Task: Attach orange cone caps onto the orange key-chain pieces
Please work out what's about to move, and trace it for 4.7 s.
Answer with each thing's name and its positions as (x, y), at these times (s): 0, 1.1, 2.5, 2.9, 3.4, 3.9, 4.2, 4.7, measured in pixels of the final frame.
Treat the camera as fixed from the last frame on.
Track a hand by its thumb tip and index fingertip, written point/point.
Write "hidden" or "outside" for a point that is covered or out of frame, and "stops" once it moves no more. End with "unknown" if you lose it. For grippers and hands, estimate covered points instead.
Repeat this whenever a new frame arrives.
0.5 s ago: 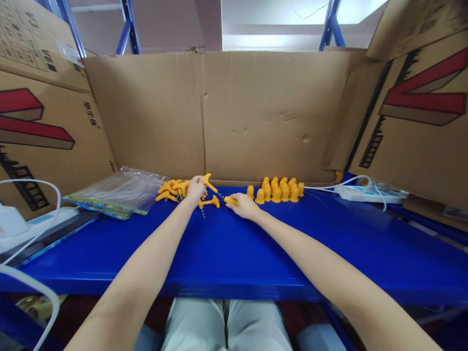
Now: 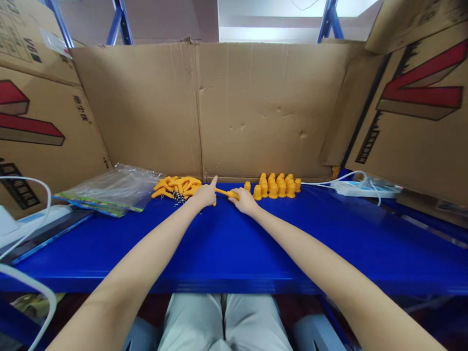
left hand: (216, 198)/(219, 185) (212, 200)/(213, 193) (214, 202)/(214, 197) stops

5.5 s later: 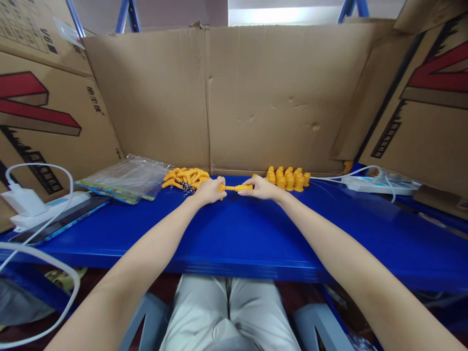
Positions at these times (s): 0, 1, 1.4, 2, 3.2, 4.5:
orange T-handle corkscrew piece: (224, 188) (222, 185) (223, 186) (221, 187) (221, 187) (227, 172)
orange cone cap: (245, 188) (244, 184) (243, 187) (241, 186) (241, 186) (238, 178)
left hand: (223, 193)/(223, 187) (223, 192)/(223, 188) (223, 192)/(223, 187) (220, 193)/(221, 189) (221, 191)/(221, 186) (217, 183)/(217, 179)
right hand: (237, 194)/(241, 193) (236, 189)/(239, 186) (235, 189)/(240, 191) (240, 193)/(239, 186) (239, 193)/(240, 188) (236, 183)/(233, 178)

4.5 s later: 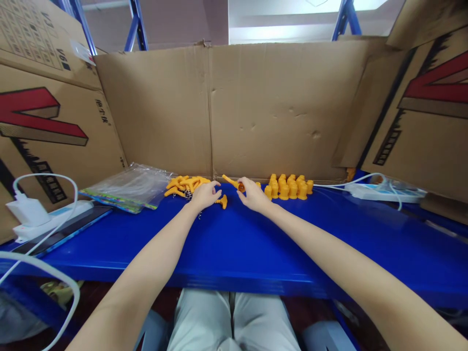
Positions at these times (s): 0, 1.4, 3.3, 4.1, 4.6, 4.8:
orange T-handle corkscrew piece: (230, 180) (257, 183) stops
orange cone cap: (241, 186) (263, 188) stops
orange T-handle corkscrew piece: (223, 202) (223, 202) (224, 201) (218, 179) (218, 183) (219, 183)
orange cone cap: hidden hidden (285, 205) (251, 199) (248, 197) (246, 199)
left hand: (220, 191)/(220, 187) (221, 194)/(223, 193) (219, 196)/(223, 195) (219, 182)/(216, 168) (218, 180)/(212, 172) (219, 180)/(212, 173)
right hand: (239, 191)/(236, 186) (262, 191)/(258, 191) (270, 193)/(276, 181) (254, 203)/(246, 196) (249, 202)/(247, 196) (246, 204)/(245, 198)

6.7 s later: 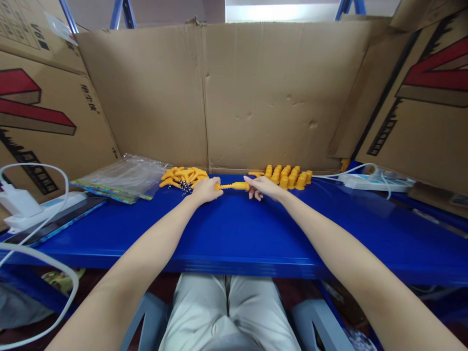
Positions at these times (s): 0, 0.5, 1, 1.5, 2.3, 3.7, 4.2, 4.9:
right hand: (241, 177)/(248, 191) (242, 182)/(246, 187) (241, 187)/(243, 186) (242, 176)/(246, 193) (238, 188)/(240, 182) (240, 177)/(243, 192) (242, 183)/(242, 184) (242, 183)/(243, 185)

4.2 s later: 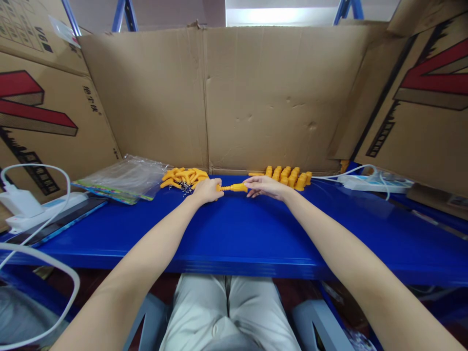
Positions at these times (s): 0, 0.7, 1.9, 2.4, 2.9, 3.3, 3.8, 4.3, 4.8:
orange T-handle corkscrew piece: (221, 188) (221, 189) (241, 167) (248, 173) stops
orange cone cap: (239, 187) (239, 187) (246, 173) (251, 179) stops
orange cone cap: hidden hidden hidden hidden (273, 184) (271, 185) (264, 187) (254, 189) (251, 187)
left hand: (220, 193)/(219, 189) (220, 193)/(219, 188) (221, 187)/(221, 169) (222, 189)/(221, 174) (211, 186)/(217, 187) (208, 191)/(215, 190) (207, 194)/(215, 190) (215, 195)/(217, 194) (216, 196)/(217, 194)
right hand: (243, 184)/(242, 185) (243, 184)/(243, 186) (246, 177)/(239, 172) (249, 184)/(245, 182) (276, 171)/(273, 171) (275, 180)/(273, 179) (265, 182)/(263, 180) (252, 185)/(253, 178) (256, 190)/(249, 185)

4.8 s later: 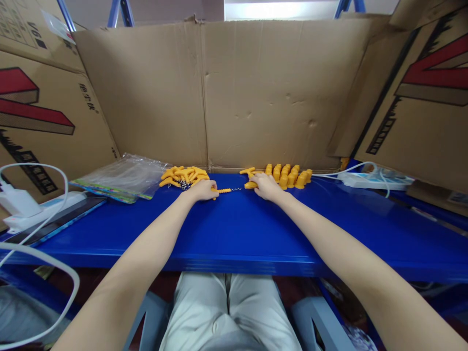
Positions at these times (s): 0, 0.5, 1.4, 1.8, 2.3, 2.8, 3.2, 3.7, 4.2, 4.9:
orange cone cap: (251, 185) (249, 186) (248, 184) (247, 185) (244, 183) stops
left hand: (216, 194)/(216, 193) (219, 193)/(218, 190) (218, 193)/(216, 188) (218, 193)/(217, 189) (223, 188)/(224, 184) (220, 192)/(221, 188) (220, 192)/(222, 188) (221, 191)/(222, 188) (222, 191)/(223, 187) (227, 191)/(222, 187)
right hand: (255, 188)/(248, 183) (252, 188)/(246, 184) (248, 188)/(243, 180) (247, 189)/(242, 182) (244, 188)/(238, 181) (243, 193)/(240, 180) (243, 180)/(249, 191) (243, 187)/(245, 185) (245, 174)/(249, 191) (245, 174)/(249, 192)

